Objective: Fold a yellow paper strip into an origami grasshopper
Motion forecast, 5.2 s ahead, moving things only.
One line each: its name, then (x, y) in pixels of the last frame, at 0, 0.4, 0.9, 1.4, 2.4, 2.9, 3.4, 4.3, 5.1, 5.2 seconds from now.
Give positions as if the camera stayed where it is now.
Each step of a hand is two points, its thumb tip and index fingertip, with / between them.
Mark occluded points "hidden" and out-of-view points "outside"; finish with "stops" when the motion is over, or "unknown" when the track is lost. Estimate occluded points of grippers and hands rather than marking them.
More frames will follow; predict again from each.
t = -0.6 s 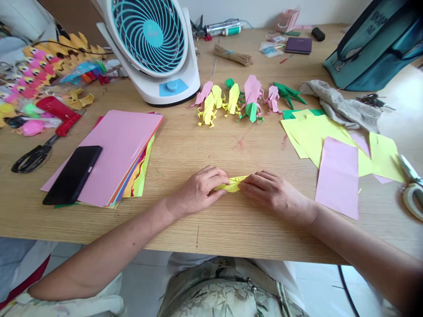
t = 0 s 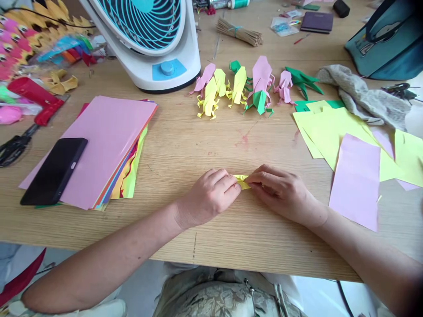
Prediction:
folded yellow origami paper: (241, 181) (241, 181) (239, 180) (239, 181) (235, 183) (233, 184) (234, 183) (232, 183) (241, 184) (241, 183)
left hand: (236, 190)/(235, 191) (236, 189)/(234, 190) (228, 185)/(231, 186) (232, 185)/(231, 189) (218, 186)/(218, 190) (211, 187)/(216, 189) (216, 183)/(217, 188) (222, 186)/(221, 189) (230, 186)/(222, 187) (231, 186)/(222, 186)
right hand: (253, 184)/(245, 186) (250, 189)/(244, 191) (247, 189)/(243, 191) (244, 187)/(244, 192) (243, 190)/(241, 191) (241, 190)/(241, 192) (242, 188)/(241, 190) (241, 186)/(240, 188) (258, 188)/(250, 185) (258, 188)/(250, 185)

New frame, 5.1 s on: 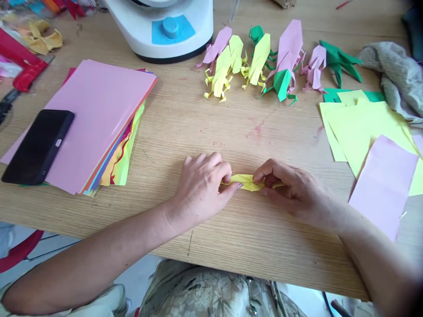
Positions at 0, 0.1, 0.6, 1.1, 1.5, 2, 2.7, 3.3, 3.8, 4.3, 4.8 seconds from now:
left hand: (235, 183)/(225, 183) (235, 183)/(226, 182) (235, 182)/(225, 182) (219, 180)/(219, 185) (221, 199)/(235, 183) (219, 183)/(219, 185) (219, 181)/(219, 184) (219, 189)/(229, 180) (226, 209)/(236, 184) (216, 212)/(221, 182) (226, 213)/(235, 187)
right hand: (267, 190)/(258, 186) (267, 190)/(259, 186) (267, 195)/(245, 192) (263, 197)/(243, 190) (264, 194)/(243, 190) (263, 195)/(242, 190) (263, 195)/(242, 190) (264, 194)/(242, 191) (264, 194)/(243, 192) (263, 195)/(242, 190) (266, 196)/(243, 187)

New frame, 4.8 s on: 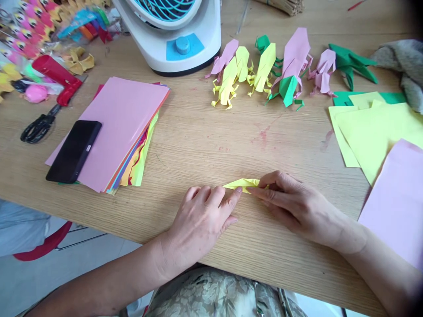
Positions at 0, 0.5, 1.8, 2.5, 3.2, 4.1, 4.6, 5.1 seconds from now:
folded yellow origami paper: (245, 184) (248, 185) (248, 185) (250, 185) (254, 187) (275, 193) (269, 188) (255, 204)
left hand: (231, 216)/(240, 190) (234, 217)/(244, 190) (221, 220)/(227, 188) (234, 222)/(245, 194) (226, 211)/(232, 192) (271, 196)/(258, 174) (262, 190)/(273, 186) (252, 200)/(263, 196)
right hand: (270, 200)/(247, 191) (271, 204)/(248, 200) (270, 207)/(255, 208) (269, 210)/(253, 203) (268, 187)/(265, 186) (267, 203)/(278, 196) (296, 195)/(304, 200) (275, 215)/(264, 213)

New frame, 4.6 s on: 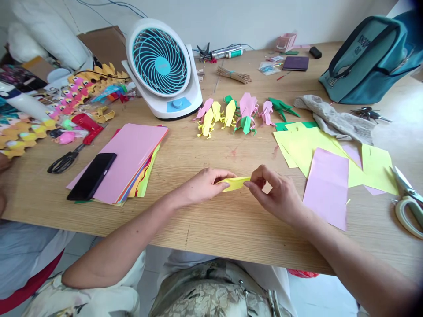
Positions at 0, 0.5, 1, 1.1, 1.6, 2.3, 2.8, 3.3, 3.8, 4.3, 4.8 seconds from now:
folded yellow origami paper: (234, 183) (230, 199) (228, 197) (228, 196) (227, 196) (226, 196) (229, 196) (234, 199) (238, 200) stops
left hand: (231, 186)/(240, 184) (228, 197)/(235, 192) (223, 210)/(233, 205) (223, 212)/(232, 205) (221, 214)/(231, 208) (221, 216)/(232, 208) (231, 207)/(231, 209) (233, 205)/(230, 207) (234, 201)/(239, 201) (237, 201)/(238, 204) (237, 201)/(241, 200)
right hand: (248, 183)/(253, 186) (243, 204)/(237, 205) (245, 208)/(236, 207) (245, 208)/(236, 208) (243, 206)/(237, 209) (239, 200)/(236, 204) (243, 203)/(243, 206) (251, 203)/(251, 208) (252, 203)/(253, 208) (251, 203)/(252, 207) (254, 203)/(250, 205)

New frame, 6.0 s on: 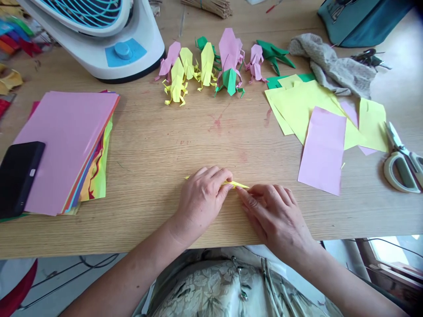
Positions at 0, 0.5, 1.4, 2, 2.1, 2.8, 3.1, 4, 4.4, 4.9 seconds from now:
folded yellow origami paper: (233, 184) (231, 183) (223, 177) (221, 177) (221, 177) (220, 176) (221, 176) (223, 178) (233, 183) (232, 183)
left hand: (231, 183)/(230, 184) (227, 186)/(231, 186) (220, 194)/(235, 186) (220, 195)/(234, 187) (220, 195)/(234, 186) (218, 196)/(236, 187) (219, 196)/(238, 186) (214, 194)/(242, 188) (213, 193)/(246, 189) (218, 194)/(241, 188)
right hand: (249, 207)/(234, 189) (251, 210)/(239, 189) (250, 208)/(241, 191) (244, 187)/(247, 192) (246, 187)/(247, 192) (257, 204)/(248, 189) (251, 205)/(240, 186) (255, 208)/(245, 191) (256, 209)/(246, 193) (248, 205)/(244, 184)

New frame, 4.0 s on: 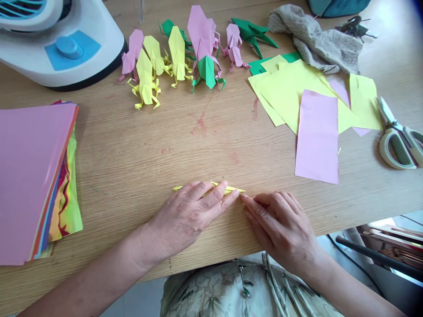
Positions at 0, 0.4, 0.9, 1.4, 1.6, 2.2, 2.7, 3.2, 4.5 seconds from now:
folded yellow origami paper: (215, 185) (227, 189) (226, 190) (211, 185) (211, 185) (208, 187) (218, 191) (214, 190) (211, 192)
left hand: (208, 205)/(238, 194) (208, 203)/(242, 194) (212, 205)/(237, 194) (202, 211)/(228, 195) (214, 222)/(226, 194) (221, 240)/(229, 194) (213, 237)/(218, 191) (209, 230)/(214, 200) (221, 242)/(225, 195)
right hand: (254, 214)/(241, 197) (256, 214)/(243, 199) (246, 211)/(239, 190) (247, 209)/(241, 189) (248, 209)/(241, 190) (241, 216)/(235, 194) stops

